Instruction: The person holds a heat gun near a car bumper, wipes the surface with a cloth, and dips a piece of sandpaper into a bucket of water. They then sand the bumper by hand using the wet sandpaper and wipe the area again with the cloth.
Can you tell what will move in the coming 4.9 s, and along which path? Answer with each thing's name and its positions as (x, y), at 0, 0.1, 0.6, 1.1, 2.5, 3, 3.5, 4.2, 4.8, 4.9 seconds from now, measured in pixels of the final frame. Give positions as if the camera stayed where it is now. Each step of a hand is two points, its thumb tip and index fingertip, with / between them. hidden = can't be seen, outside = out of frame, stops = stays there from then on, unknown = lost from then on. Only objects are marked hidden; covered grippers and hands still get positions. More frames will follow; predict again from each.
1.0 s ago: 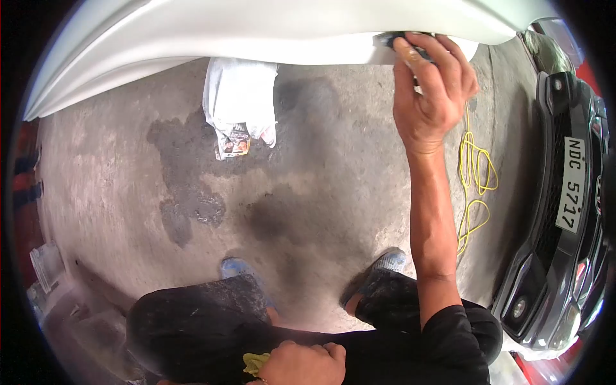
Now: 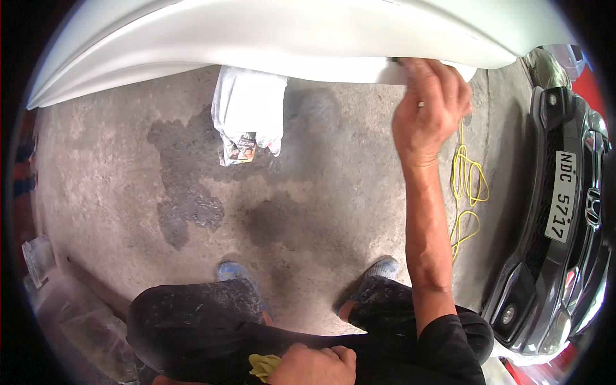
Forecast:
dark folded sandpaper pad: (402, 64) (393, 63) (402, 63) (407, 61) (388, 62) (467, 80) (415, 94) (378, 90) (375, 85) (396, 85)
yellow cloth: (264, 366) (262, 365) (259, 369) (264, 377) (263, 373) (258, 372) (254, 355) (223, 348) (242, 351) (247, 341)
left hand: (334, 373)/(334, 348) (332, 372)/(332, 348) (330, 378)/(331, 355) (333, 383)/(333, 361) (330, 384)/(333, 359) (329, 377)/(327, 357) (316, 375)/(313, 366) (297, 372)/(298, 356) (319, 368)/(316, 354) (321, 359)/(323, 342)
right hand: (413, 74)/(401, 61) (417, 74)/(404, 61) (413, 76)/(401, 62) (412, 74)/(401, 62) (417, 76)/(406, 62) (462, 89)/(462, 78) (432, 69)/(433, 77) (407, 66)/(402, 74) (404, 60)/(402, 71) (407, 68)/(406, 78)

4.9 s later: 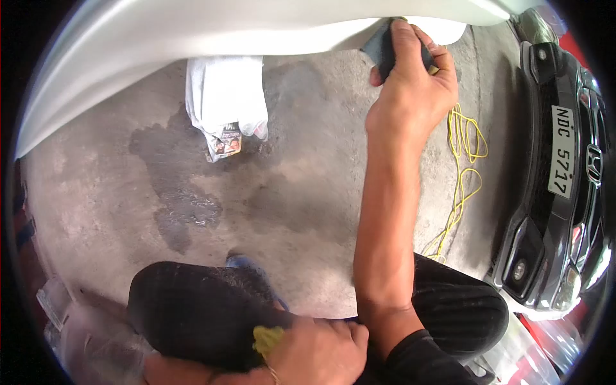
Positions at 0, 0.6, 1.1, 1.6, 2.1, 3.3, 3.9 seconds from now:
dark folded sandpaper pad: (386, 48) (439, 153) (435, 140) (433, 48) (408, 68) (393, 43) (399, 38)
yellow cloth: (269, 342) (458, 25) (359, 34) hidden hidden hidden hidden
left hand: (345, 348)/(344, 329) (445, 66)/(456, 50) (370, 90)/(393, 58) (364, 346)/(368, 315) (338, 362)/(341, 336) (333, 348)/(338, 320) (339, 352)/(345, 319)
right hand: (397, 28)/(396, 39) (452, 141)/(450, 144) (452, 127)/(445, 128) (450, 34)/(441, 41) (428, 58)/(425, 59) (407, 46)/(394, 24) (424, 55)/(393, 20)

